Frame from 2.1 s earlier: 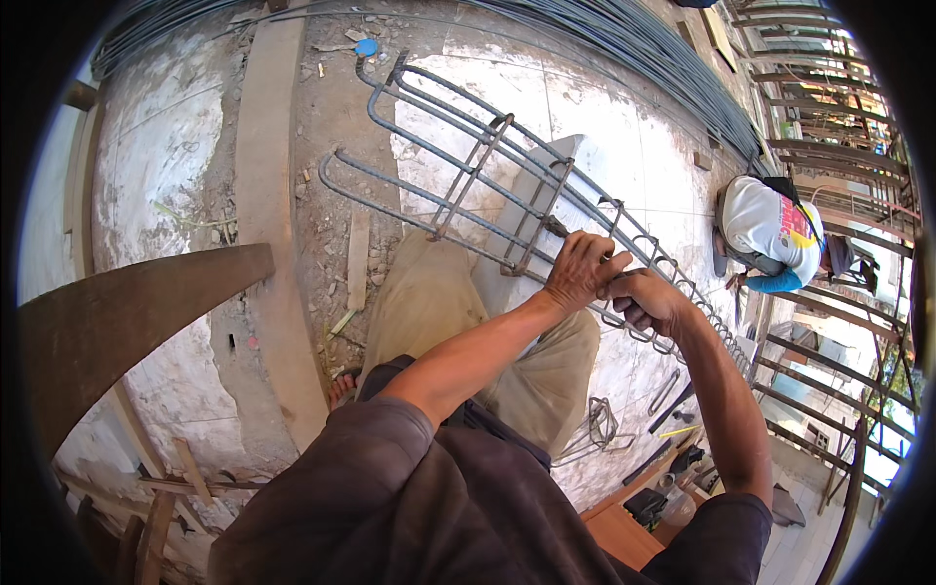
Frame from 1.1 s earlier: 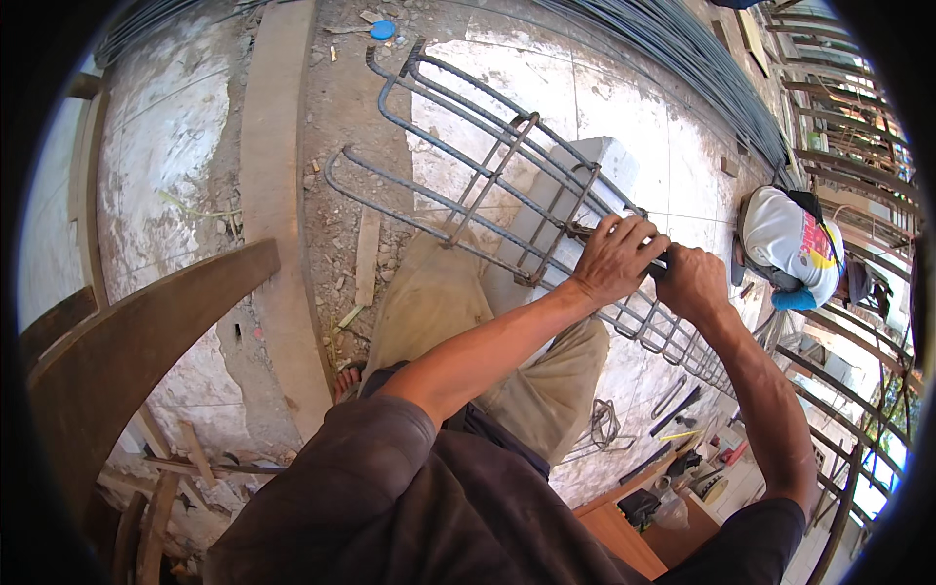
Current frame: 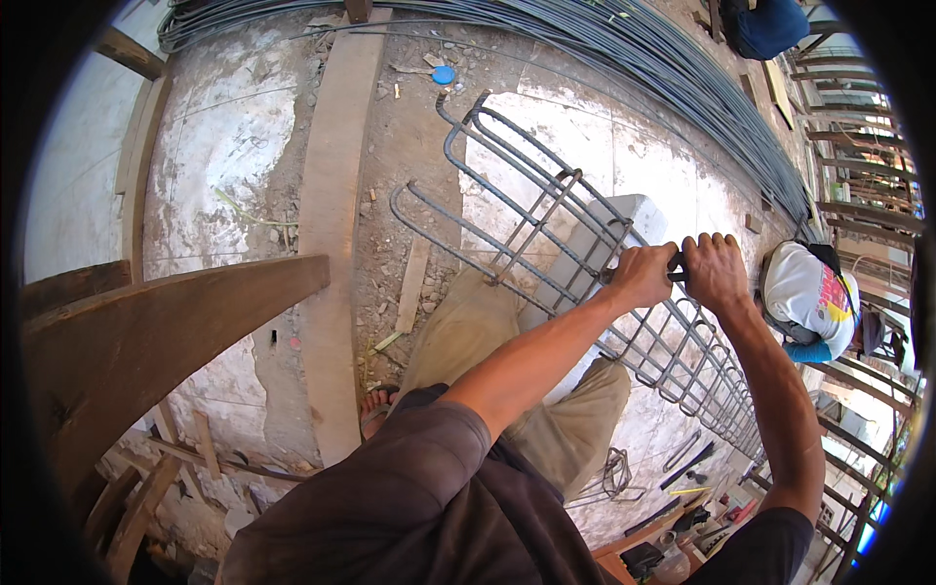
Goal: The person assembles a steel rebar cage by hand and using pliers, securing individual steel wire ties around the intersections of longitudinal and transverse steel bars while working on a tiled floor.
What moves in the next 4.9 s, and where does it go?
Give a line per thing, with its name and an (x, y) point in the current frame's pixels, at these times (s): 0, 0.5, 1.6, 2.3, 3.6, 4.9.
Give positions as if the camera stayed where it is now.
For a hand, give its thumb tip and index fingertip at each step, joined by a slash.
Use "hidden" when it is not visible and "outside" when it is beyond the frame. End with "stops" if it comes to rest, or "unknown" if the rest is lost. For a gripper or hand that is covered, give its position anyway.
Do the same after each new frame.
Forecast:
black-handled steel pliers: (665, 269) (647, 447) (541, 452) hidden (607, 430) (666, 456)
left hand: (668, 278)/(669, 261) (591, 271)/(579, 254) (577, 243)/(563, 229) (601, 272)/(591, 260) (648, 301)/(640, 281) (659, 302)/(663, 278)
right hand: (692, 265)/(694, 253) (638, 450)/(625, 451) (523, 459)/(533, 468) (527, 519)/(514, 511) (598, 447)/(603, 443) (657, 476)/(656, 468)

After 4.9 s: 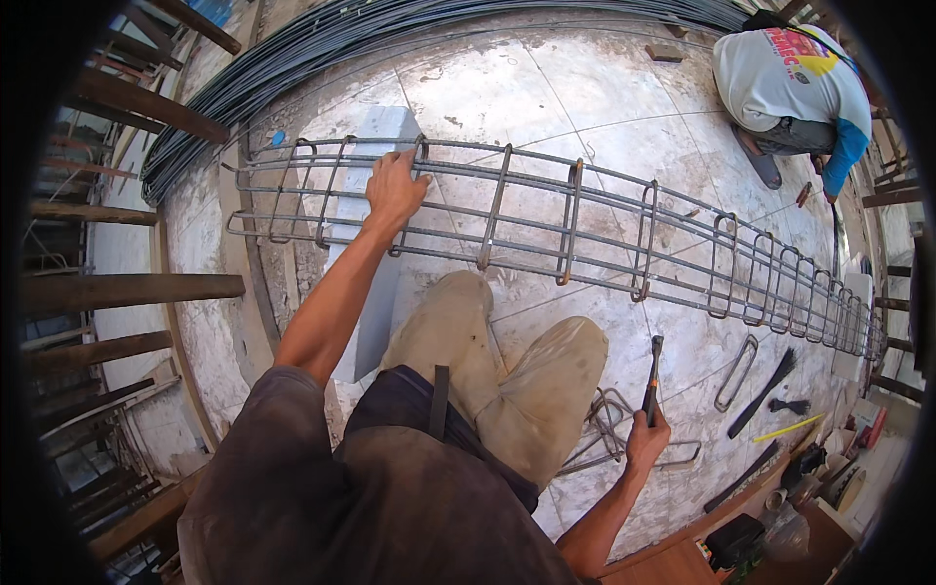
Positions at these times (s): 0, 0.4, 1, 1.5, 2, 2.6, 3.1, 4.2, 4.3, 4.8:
black-handled steel pliers: (652, 380) (593, 224) (467, 86) (453, 99) (443, 94) (444, 103) (449, 103) (458, 120) (456, 128) (437, 126)
left hand: (426, 176)/(411, 153) (576, 275)/(601, 228) (393, 148)/(396, 109) (417, 160)/(424, 142) (418, 160)/(423, 142) (418, 161)/(425, 144) (417, 161)/(426, 144) (493, 57)/(476, 61) (488, 68)/(473, 69) (471, 33)/(459, 52)
right hand: (641, 413)/(648, 402) (624, 226)/(637, 160) (473, 38)/(481, 51) (461, 55)/(468, 64) (448, 55)/(446, 68) (444, 62)/(438, 81) (457, 59)/(449, 78) (431, 80)/(447, 92) (430, 76)/(442, 94) (418, 81)/(438, 85)

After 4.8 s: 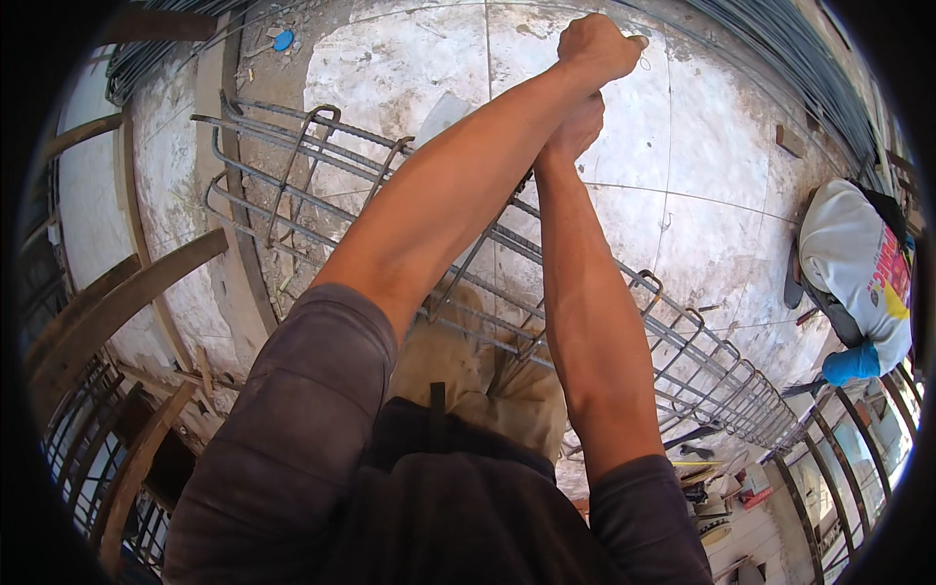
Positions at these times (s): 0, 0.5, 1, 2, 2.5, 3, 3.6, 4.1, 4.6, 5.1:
black-handled steel pliers: (538, 161) (554, 131) (612, 168) (575, 145) (562, 133) (561, 125) (561, 114) (565, 132) (555, 119) (554, 117)
left hand: (652, 59)/(616, 62) (621, 75)/(609, 86) (510, 124)/(505, 115) (513, 128)/(508, 117) (514, 114)/(504, 99) (663, 90)/(625, 62) (649, 55)/(649, 70) (612, 62)/(616, 14) (597, 62)/(595, 16) (563, 140)/(537, 92)
right hand: (542, 79)/(563, 94) (535, 122)/(563, 127) (625, 141)/(654, 111) (594, 106)/(585, 105) (582, 81)/(565, 100) (549, 92)/(574, 99) (538, 84)/(577, 82) (540, 89)/(580, 90) (532, 85)/(564, 95) (566, 86)/(579, 67)

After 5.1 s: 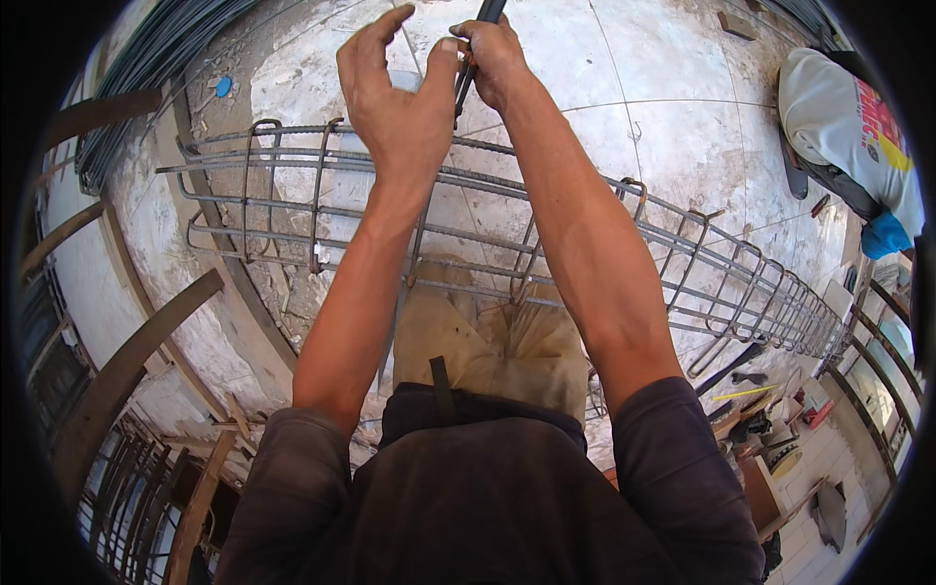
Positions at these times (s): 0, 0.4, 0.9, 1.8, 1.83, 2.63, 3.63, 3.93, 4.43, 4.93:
black-handled steel pliers: (474, 56) (507, 80) (691, 337) (655, 348) (660, 333) (646, 181) (669, 388) (668, 396) (712, 316) (671, 130)
left hand: (450, 46)/(407, 16) (513, 306)/(511, 293) (522, 290)/(513, 274) (519, 288)/(511, 268) (517, 289)/(509, 270) (519, 294)/(515, 288) (396, 423)/(403, 431) (366, 439)/(362, 441) (491, 318)/(479, 296) (515, 291)/(507, 293)
right hand: (470, 22)/(483, 5) (509, 58)/(560, 31) (714, 347)/(735, 322) (689, 355)/(688, 328) (691, 337)/(689, 312) (662, 165)/(658, 159) (700, 394)/(694, 377) (701, 404)/(692, 382) (776, 327)/(760, 295) (716, 99)/(703, 86)

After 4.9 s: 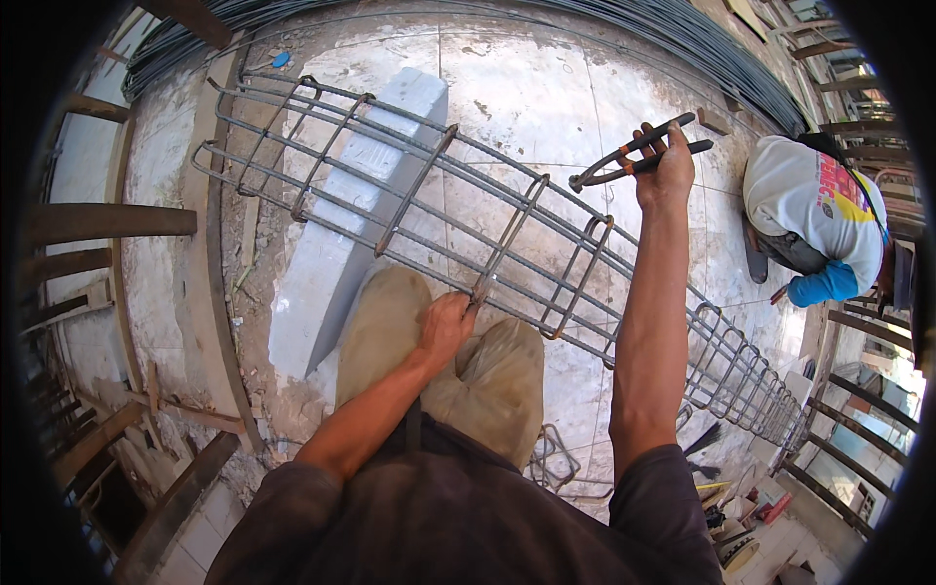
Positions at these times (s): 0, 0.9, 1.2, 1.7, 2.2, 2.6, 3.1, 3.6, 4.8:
black-handled steel pliers: (636, 158) (580, 121) (574, 124) (566, 126) (546, 137) (562, 117) (556, 138) (560, 137) (635, 321)
left hand: (473, 307)/(465, 307) (474, 311)/(478, 298) (473, 312)/(477, 296) (572, 76)/(526, 28) (596, 72)/(580, 67) (617, 54)/(610, 61) (604, 74)/(598, 36) (595, 76)/(602, 44) (511, 330)/(521, 331)
right hand: (673, 126)/(665, 124) (586, 68)/(578, 88) (581, 70)/(573, 90) (565, 73)/(563, 91) (547, 71)/(548, 95) (547, 90)/(569, 97) (551, 88)/(578, 101) (557, 85)/(584, 103) (641, 306)/(684, 291)

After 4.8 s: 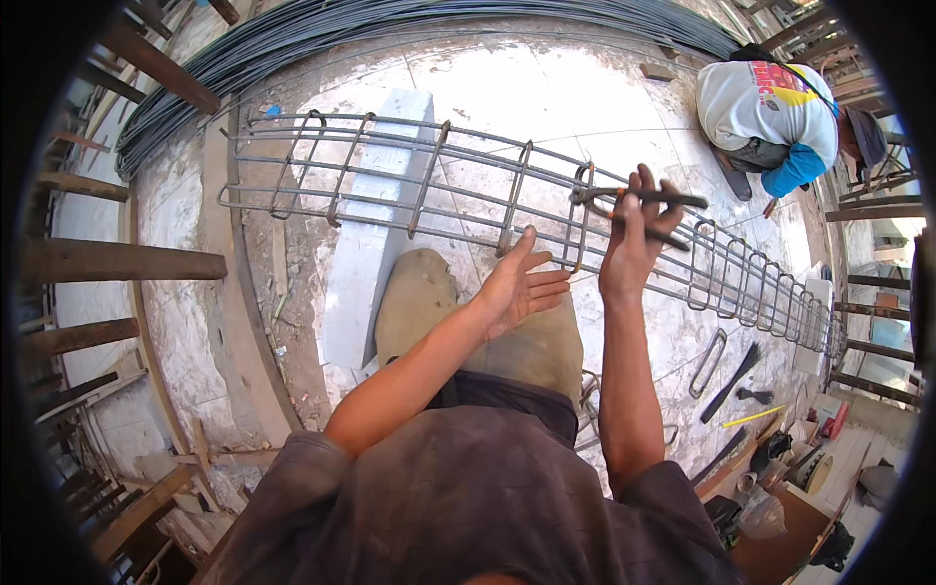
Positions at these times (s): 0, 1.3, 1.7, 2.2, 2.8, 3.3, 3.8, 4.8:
black-handled steel pliers: (632, 209) (537, 311) (508, 303) (480, 301) (490, 298) (489, 299) (545, 321) (524, 289)
left hand: (539, 253)/(548, 262) (499, 261)/(499, 247) (496, 262)/(495, 253) (497, 263)/(497, 254) (498, 263)/(498, 253) (498, 267)/(497, 257) (500, 248)/(506, 245) (502, 248)/(508, 247)
right hand: (631, 193)/(660, 177) (520, 336)/(521, 333) (494, 333)/(498, 331) (481, 334)/(487, 332) (485, 332)/(489, 330) (486, 331)/(492, 332) (527, 351)/(531, 353) (513, 322)/(527, 319)

